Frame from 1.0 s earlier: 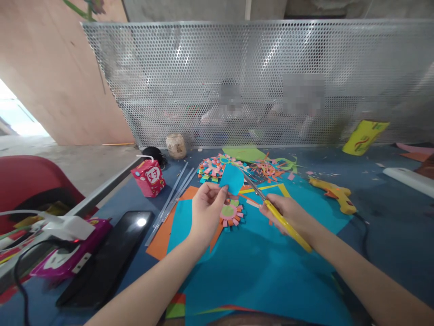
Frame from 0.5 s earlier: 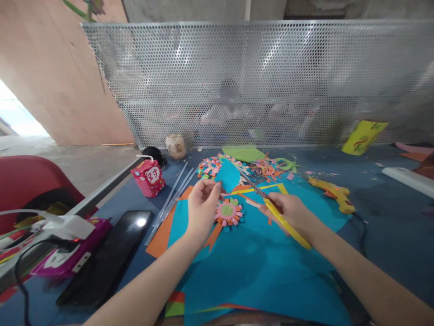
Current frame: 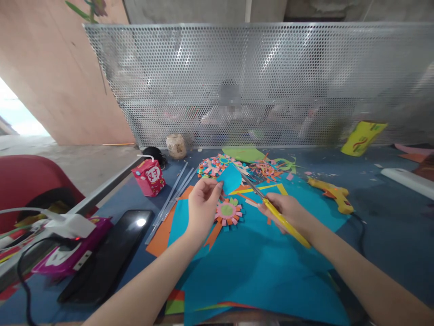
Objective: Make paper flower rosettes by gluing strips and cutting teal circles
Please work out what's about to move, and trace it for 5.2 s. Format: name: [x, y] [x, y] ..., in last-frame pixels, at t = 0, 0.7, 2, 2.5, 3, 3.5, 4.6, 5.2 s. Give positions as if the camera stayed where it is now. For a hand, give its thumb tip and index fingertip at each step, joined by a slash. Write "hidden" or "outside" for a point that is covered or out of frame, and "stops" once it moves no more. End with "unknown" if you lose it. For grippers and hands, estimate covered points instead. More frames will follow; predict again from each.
left hand: [223, 183]/[220, 188] [223, 183]/[222, 184] [234, 188]/[220, 181] [234, 187]/[222, 187] [231, 187]/[224, 187] [222, 181]/[218, 180] [225, 183]/[222, 180] [223, 182]/[222, 178]
right hand: [255, 206]/[269, 213] [256, 210]/[270, 214] [255, 208]/[271, 214] [256, 206]/[276, 211] [256, 206]/[274, 210] [256, 208]/[276, 213] [257, 209]/[277, 211] [257, 210]/[279, 211]

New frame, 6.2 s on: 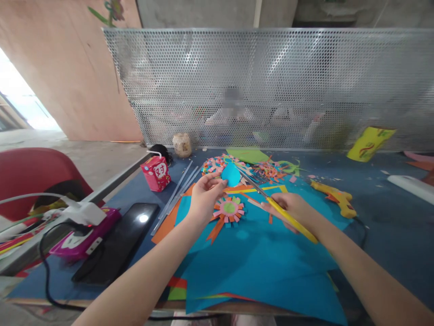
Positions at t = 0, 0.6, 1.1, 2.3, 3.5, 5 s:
yellow-handled scissors: [275, 205] [276, 205] [275, 205] [274, 206] [275, 206] [265, 201]
left hand: [229, 180]/[221, 174] [227, 179]/[217, 168] [227, 179]/[217, 166] [226, 178]/[219, 165] [226, 179]/[220, 165] [250, 204]/[245, 184]
right hand: [257, 206]/[274, 213] [258, 207]/[282, 210] [258, 207]/[282, 210] [258, 210]/[275, 213] [258, 208]/[273, 214] [253, 210]/[262, 199]

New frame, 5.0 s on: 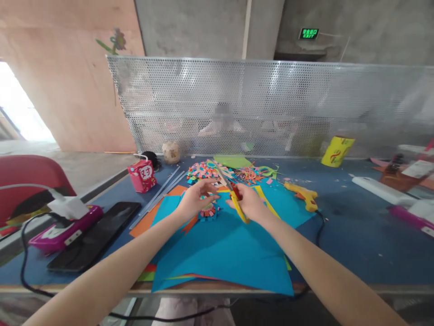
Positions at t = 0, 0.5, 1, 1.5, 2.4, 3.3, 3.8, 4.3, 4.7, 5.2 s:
yellow-handled scissors: [233, 196] [258, 176] [299, 165] [256, 178] [242, 207] [244, 205] stops
small teal paper circle: hidden [245, 176] [282, 161] [261, 168] [205, 186] [205, 188] [203, 184] [205, 185] stops
left hand: [218, 197]/[218, 181] [221, 209]/[226, 199] [252, 169]/[250, 169] [243, 185]/[238, 186] [208, 190]/[202, 197] [208, 192]/[202, 198] [205, 189]/[198, 195] [206, 190]/[200, 195] [204, 188]/[199, 194] [205, 188]/[203, 193]
right hand: [223, 203]/[231, 194] [245, 177]/[253, 175] [285, 159]/[283, 162] [243, 183]/[250, 179] [226, 210]/[233, 211] [232, 211]/[240, 211] unknown

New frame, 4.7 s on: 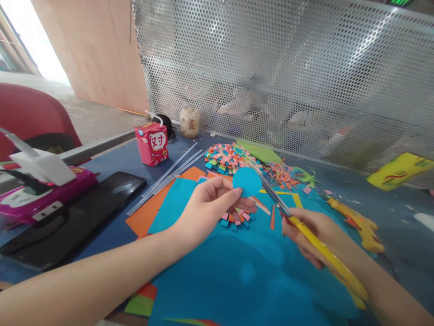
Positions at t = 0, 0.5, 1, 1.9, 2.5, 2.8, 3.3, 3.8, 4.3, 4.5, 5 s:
left hand: [245, 189]/[236, 196] [245, 188]/[241, 195] [239, 182]/[235, 191] [237, 182]/[236, 185] [237, 181]/[235, 179] [235, 179]/[234, 179] [231, 177]/[235, 174] [233, 179]/[239, 174] [244, 189]/[240, 190] [246, 189]/[240, 193] [246, 189]/[241, 194]

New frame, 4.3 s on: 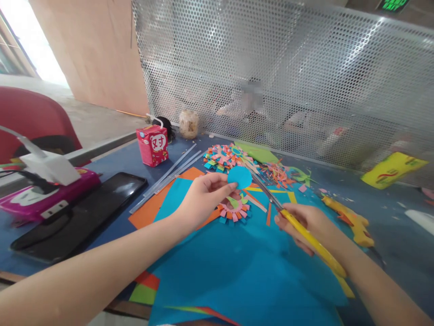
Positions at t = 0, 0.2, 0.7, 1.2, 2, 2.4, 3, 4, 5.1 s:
left hand: [240, 187]/[236, 188] [242, 187]/[236, 190] [242, 187]/[237, 192] [234, 177]/[230, 177] [231, 174]/[228, 171] [234, 179]/[232, 174] [233, 178]/[234, 173] [237, 183]/[231, 181] [243, 188]/[235, 188]

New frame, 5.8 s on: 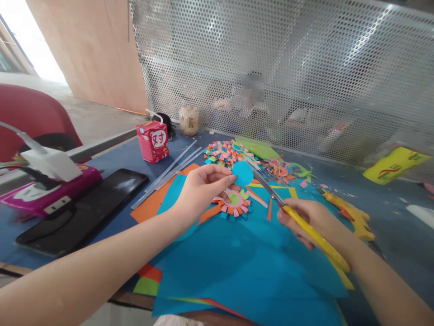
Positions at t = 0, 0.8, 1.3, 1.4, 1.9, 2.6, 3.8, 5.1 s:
left hand: [241, 178]/[233, 176] [237, 178]/[233, 175] [233, 173]/[231, 173] [235, 175]/[233, 174] [232, 173]/[233, 172] [241, 182]/[236, 168] [240, 181]/[231, 172] [239, 180]/[231, 169]

